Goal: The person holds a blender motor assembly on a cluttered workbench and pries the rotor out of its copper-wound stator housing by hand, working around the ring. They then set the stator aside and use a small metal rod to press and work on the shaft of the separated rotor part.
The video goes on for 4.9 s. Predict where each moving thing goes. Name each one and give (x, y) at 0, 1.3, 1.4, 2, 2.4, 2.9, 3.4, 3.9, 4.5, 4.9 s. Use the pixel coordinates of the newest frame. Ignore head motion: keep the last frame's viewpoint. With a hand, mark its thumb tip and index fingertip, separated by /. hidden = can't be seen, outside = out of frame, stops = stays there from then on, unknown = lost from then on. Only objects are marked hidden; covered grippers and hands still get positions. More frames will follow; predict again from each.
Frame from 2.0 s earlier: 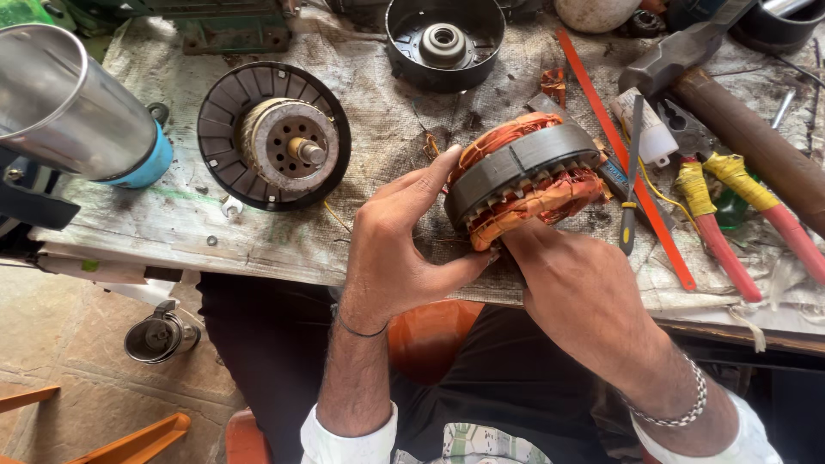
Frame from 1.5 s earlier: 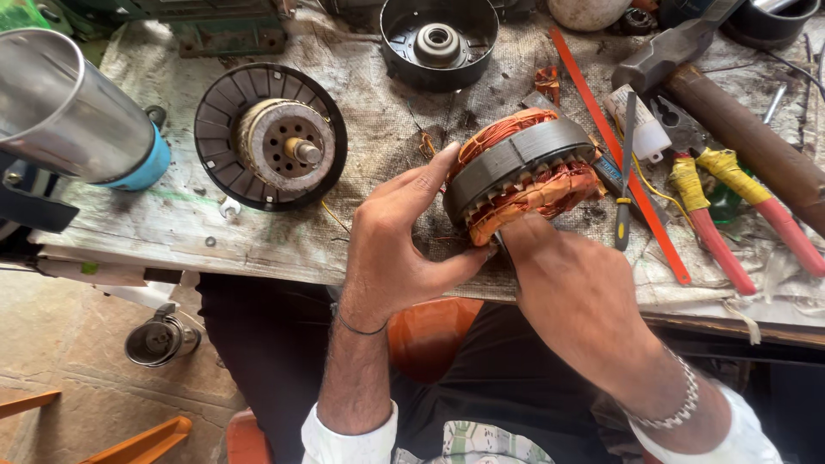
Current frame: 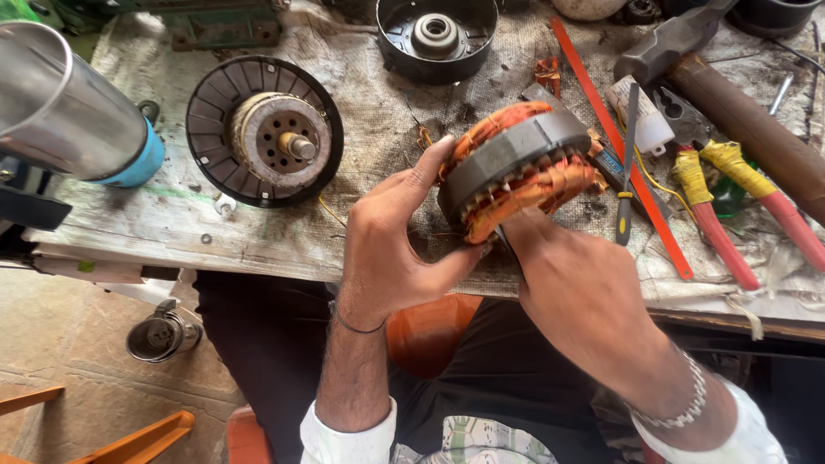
left hand: (464, 245)/(441, 137) (482, 245)/(455, 137) (485, 245)/(459, 139) (479, 248)/(454, 138) (474, 250)/(454, 137) (469, 248)/(452, 141) stops
right hand: (546, 267)/(528, 233) (532, 268)/(523, 242) (530, 271)/(533, 252) (520, 273)/(519, 256) (518, 267)/(515, 249) (514, 266)/(513, 246) (519, 262)/(515, 246) (510, 262)/(513, 248) (509, 269)/(506, 253) (516, 266)/(514, 256)

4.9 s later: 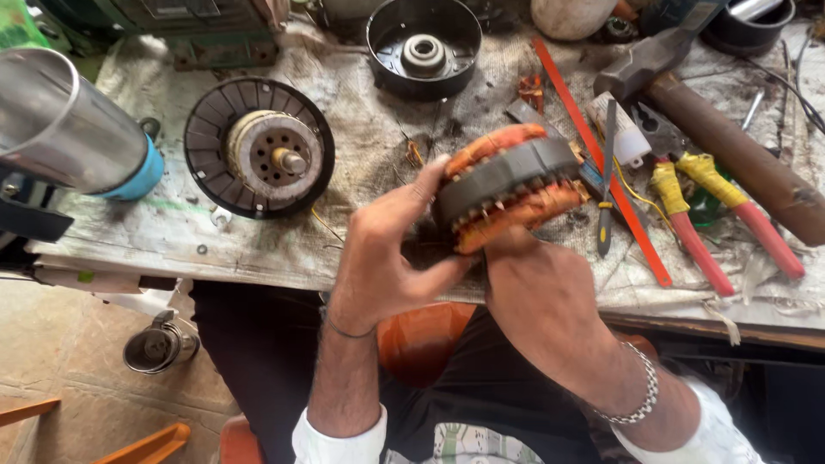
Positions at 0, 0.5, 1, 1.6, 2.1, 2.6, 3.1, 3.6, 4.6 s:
left hand: (456, 257)/(441, 150) (454, 256)/(436, 150) (457, 253)/(439, 149) (461, 252)/(439, 144) (460, 251)/(433, 152) (470, 252)/(441, 145) (479, 253)/(440, 139) (463, 251)/(437, 144) (451, 250)/(424, 153)
right hand: (507, 275)/(505, 265) (502, 274)/(499, 250) (505, 265)/(505, 255) (509, 284)/(506, 272) (514, 283)/(505, 255) (509, 277)/(501, 249) (515, 287)/(509, 251) (512, 279)/(505, 255) (509, 276)/(496, 251)

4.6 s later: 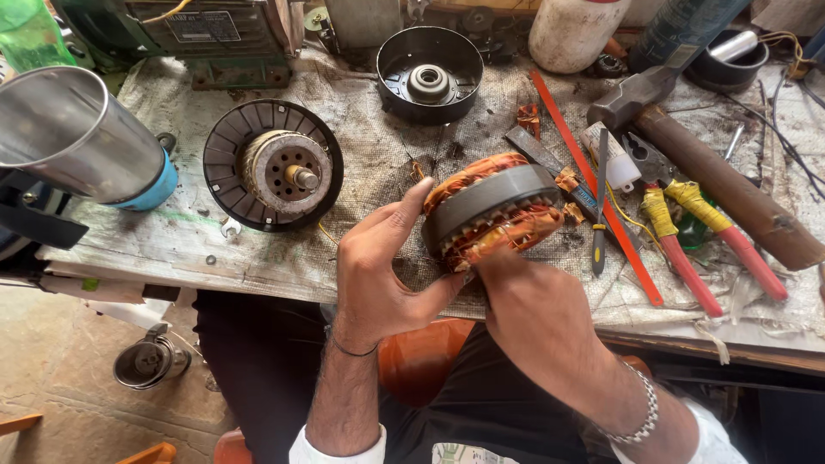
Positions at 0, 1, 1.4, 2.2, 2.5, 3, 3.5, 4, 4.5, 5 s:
copper-wound motor stator: (495, 210) (510, 207) (512, 210) (510, 209) (512, 209) (517, 207) (511, 212) (508, 211) (513, 204) (505, 215)
thin dark metal hand tool: (482, 287) (497, 287) (510, 288) (523, 291) (525, 290) (528, 281) (521, 289) (521, 287) (508, 283) (523, 291)
left hand: (451, 267)/(427, 173) (470, 277)/(440, 170) (472, 270)/(445, 178) (490, 275)/(450, 177) (492, 282)/(454, 179) (480, 274)/(456, 167) (471, 276)/(453, 178) (475, 272)/(452, 175) (483, 274)/(454, 165) (475, 271)/(439, 171)
right hand: (506, 294)/(494, 269) (529, 293)/(517, 270) (528, 294)/(519, 277) (533, 301)/(508, 256) (545, 306)/(523, 269) (546, 288)/(545, 276) (540, 306)/(513, 250) (519, 289)/(510, 265) (536, 280)/(527, 262) (527, 297)/(515, 268)

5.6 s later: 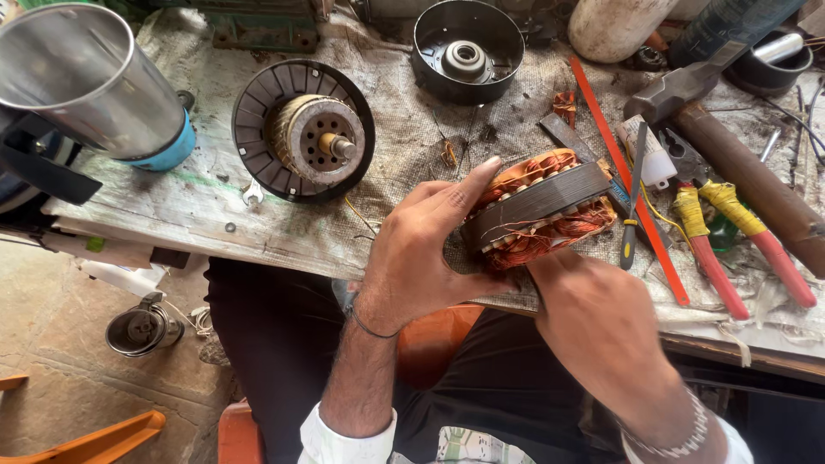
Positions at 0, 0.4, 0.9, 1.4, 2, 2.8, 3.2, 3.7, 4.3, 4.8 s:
thin dark metal hand tool: (534, 285) (528, 272) (527, 288) (523, 280) (521, 277) (535, 281) (520, 269) stops
left hand: (508, 290)/(492, 157) (495, 265)/(481, 154) (491, 268)/(483, 159) stops
right hand: (551, 298)/(539, 271) (538, 281)/(527, 253) (529, 290)/(513, 256) (542, 287)/(522, 253) (541, 275)/(529, 255) (556, 280)/(533, 241) (529, 272)/(528, 257) (522, 273)/(519, 254) (520, 271)/(515, 250) (526, 270)/(526, 250)

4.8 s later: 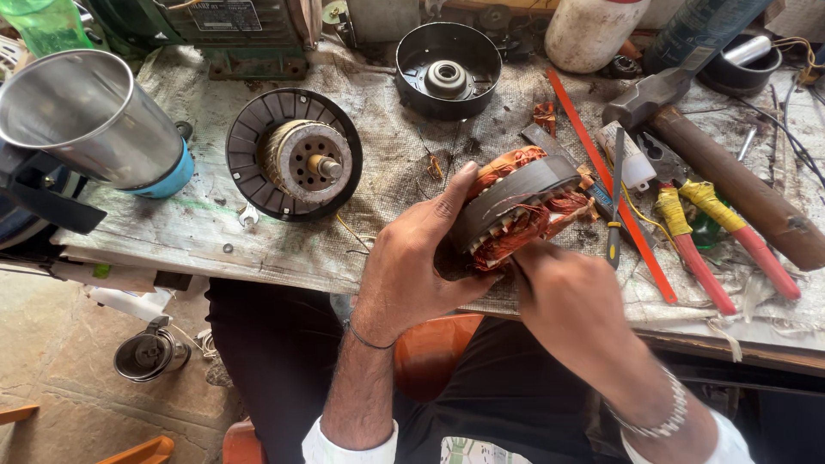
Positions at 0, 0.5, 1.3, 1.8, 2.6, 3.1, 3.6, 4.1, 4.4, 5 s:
thin dark metal hand tool: (521, 277) (525, 283) (544, 275) (515, 279) (530, 283) (518, 281) (532, 283) (521, 281) stops
left hand: (487, 280)/(469, 159) (488, 283)/(471, 160) (496, 280)/(475, 159) (489, 281)/(472, 160) (495, 279)/(477, 159) (494, 278)/(466, 157) (494, 272)/(460, 177) (488, 264)/(455, 178) (493, 266)/(460, 175) (492, 270)/(462, 175)
right hand: (521, 277)/(520, 257) (521, 279)/(519, 262) (526, 268)/(523, 254) (535, 279)/(519, 262) (543, 282)/(531, 261) (533, 276)/(522, 263) (531, 285)/(521, 261) (533, 283)/(524, 264) (526, 277)/(530, 265) (528, 278)/(523, 259)

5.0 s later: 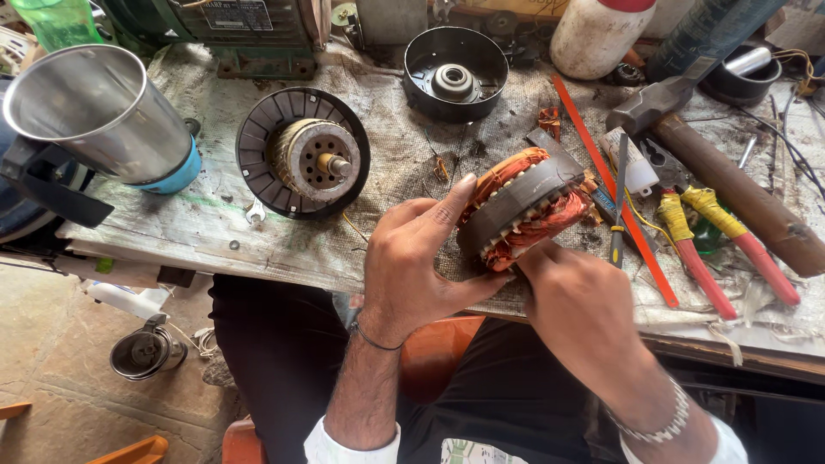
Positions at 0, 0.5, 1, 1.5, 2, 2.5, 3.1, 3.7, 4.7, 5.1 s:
right hand: (529, 281)/(525, 262) (539, 293)/(526, 264) (541, 289)/(530, 265) (535, 280)/(524, 255) (545, 291)/(522, 250) (541, 284)/(536, 263) (540, 280)/(527, 258) (555, 289)/(530, 258) (553, 285)/(528, 259) (545, 293)/(533, 263)

